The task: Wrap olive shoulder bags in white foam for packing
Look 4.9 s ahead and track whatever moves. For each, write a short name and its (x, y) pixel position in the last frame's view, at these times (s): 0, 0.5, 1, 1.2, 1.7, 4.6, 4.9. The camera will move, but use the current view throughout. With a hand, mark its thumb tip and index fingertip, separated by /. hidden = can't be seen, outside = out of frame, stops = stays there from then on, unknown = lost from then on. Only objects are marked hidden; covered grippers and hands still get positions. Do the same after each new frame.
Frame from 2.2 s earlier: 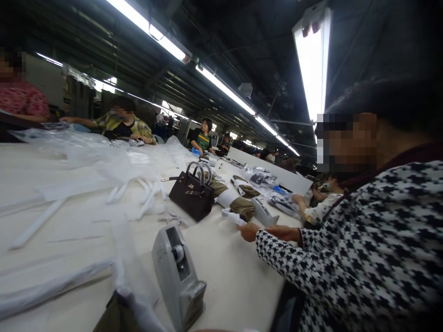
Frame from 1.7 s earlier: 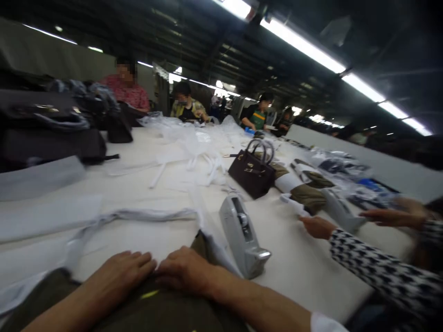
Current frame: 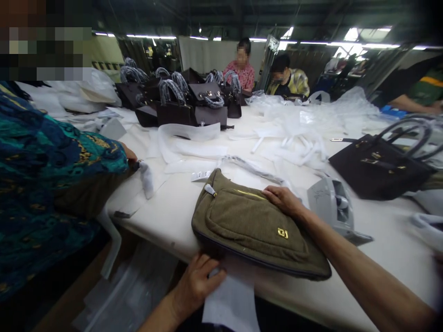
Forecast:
olive shoulder bag: (253, 226) (247, 218) (236, 215) (239, 219) (236, 215) (240, 215) (240, 215)
long white foam strip: (232, 300) (235, 287) stops
left hand: (218, 277)/(225, 275) (219, 296)/(230, 289) (225, 236)/(240, 209) (219, 229)/(238, 205) (250, 217)/(258, 193) unknown
right hand: (264, 192)/(265, 198) (253, 190)/(255, 195) (246, 228)/(247, 190) (241, 245)/(237, 208) (245, 230)/(238, 213) (254, 154)/(254, 151) (272, 152)/(267, 144)

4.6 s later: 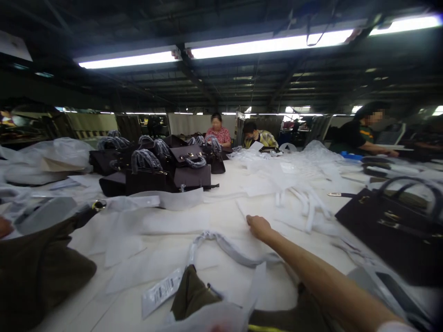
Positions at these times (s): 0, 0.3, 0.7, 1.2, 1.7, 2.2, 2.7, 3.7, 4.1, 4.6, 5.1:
olive shoulder bag: (242, 318) (242, 318) (242, 318) (242, 318) (242, 318) (238, 293) (239, 303) (242, 312) outside (246, 303) (245, 331)
white foam stick: (243, 212) (256, 238) hidden hidden hidden hidden hidden hidden hidden hidden hidden
right hand: (250, 227)/(249, 221) (288, 263)/(273, 242) unknown

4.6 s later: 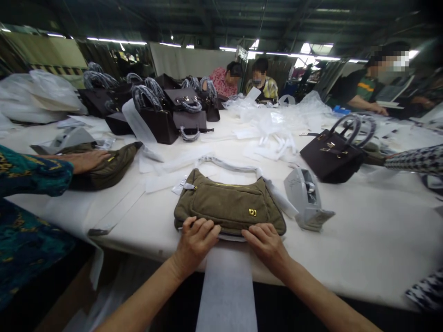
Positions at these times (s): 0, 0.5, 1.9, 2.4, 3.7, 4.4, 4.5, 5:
olive shoulder bag: (228, 207) (228, 198) (237, 199) (236, 205) (233, 200) (234, 202) (234, 201) (228, 192)
long white foam strip: (227, 288) (227, 288) (227, 288) (227, 288) (227, 288) (227, 288) (227, 294) (227, 218)
short white foam sheet: (230, 239) (228, 245) (227, 241) (219, 237) (218, 244) (252, 245) stops
left hand: (218, 237)/(223, 232) (213, 236)/(219, 237) (226, 241)/(227, 223) (203, 236)/(210, 236) (209, 241)/(214, 235) (230, 233)/(242, 221) (230, 233)/(242, 223) (229, 225)/(237, 215)
right hand: (248, 239)/(241, 234) (246, 239)/(239, 237) (249, 236)/(242, 232) (252, 236)/(237, 232) (237, 244)/(223, 238) (253, 306)/(237, 304) (242, 323)/(231, 320) (233, 193)/(231, 194)

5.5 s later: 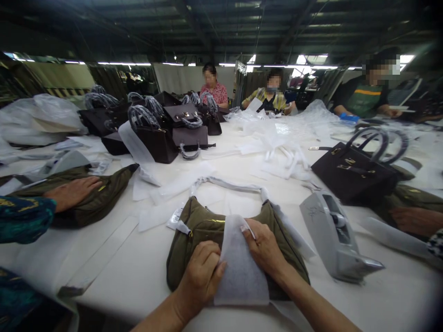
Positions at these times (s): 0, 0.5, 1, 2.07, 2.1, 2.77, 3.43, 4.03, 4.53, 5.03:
olive shoulder bag: (234, 254) (238, 251) (237, 247) (238, 256) (236, 256) (237, 248) (237, 239) (235, 243) (236, 246) (236, 250)
long white foam strip: (239, 263) (240, 258) (241, 263) (241, 264) (240, 262) (244, 254) (242, 246) (241, 246) (241, 249) (239, 255)
left hand: (222, 267)/(225, 266) (225, 238)/(219, 249) (242, 232)/(246, 224) (239, 234)/(245, 227) (239, 234)/(245, 227) (243, 235)/(242, 232) (241, 231)/(243, 230) (241, 233)/(243, 230) (240, 233)/(244, 229) (241, 234)/(243, 226)
right hand: (245, 228)/(241, 228) (243, 224)/(248, 229) (254, 225)/(254, 218) unknown

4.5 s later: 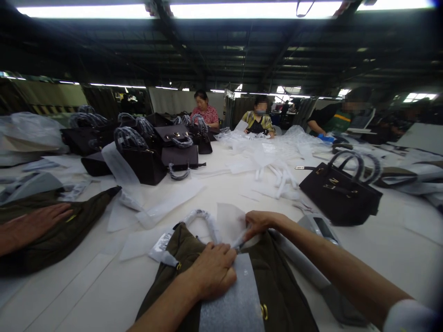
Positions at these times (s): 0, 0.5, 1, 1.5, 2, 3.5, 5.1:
olive shoulder bag: (227, 288) (228, 293) (229, 291) (229, 282) (228, 279) (224, 305) (223, 308)
long white foam strip: (234, 290) (231, 301) (232, 299) (236, 289) (236, 284) (232, 314) (228, 319)
left hand: (231, 271)/(236, 265) (232, 272)/(235, 261) (231, 275)/(236, 263) (231, 268)/(237, 261) (231, 270)/(237, 262) (234, 268)/(234, 271) (218, 301)/(232, 275)
right hand: (246, 241)/(251, 234) (260, 232)/(259, 234) (228, 245)/(223, 244) (236, 229)/(230, 228) (235, 207)/(234, 208) (226, 215)/(215, 217) (231, 273)/(215, 276)

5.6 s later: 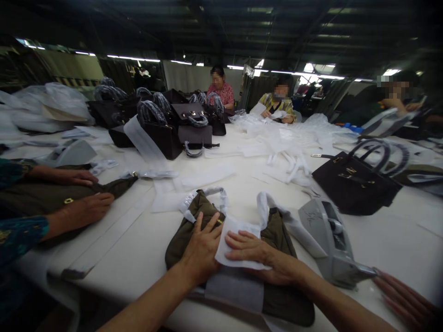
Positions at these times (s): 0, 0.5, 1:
olive shoulder bag: (239, 263) (239, 271) (239, 273)
long white foam strip: (237, 263) (236, 272) (235, 273)
left hand: (231, 254)/(237, 236) (223, 240)/(235, 232) (226, 237)/(223, 242)
right hand: (245, 276)/(225, 259) (247, 290)/(222, 277) (244, 303)/(221, 291)

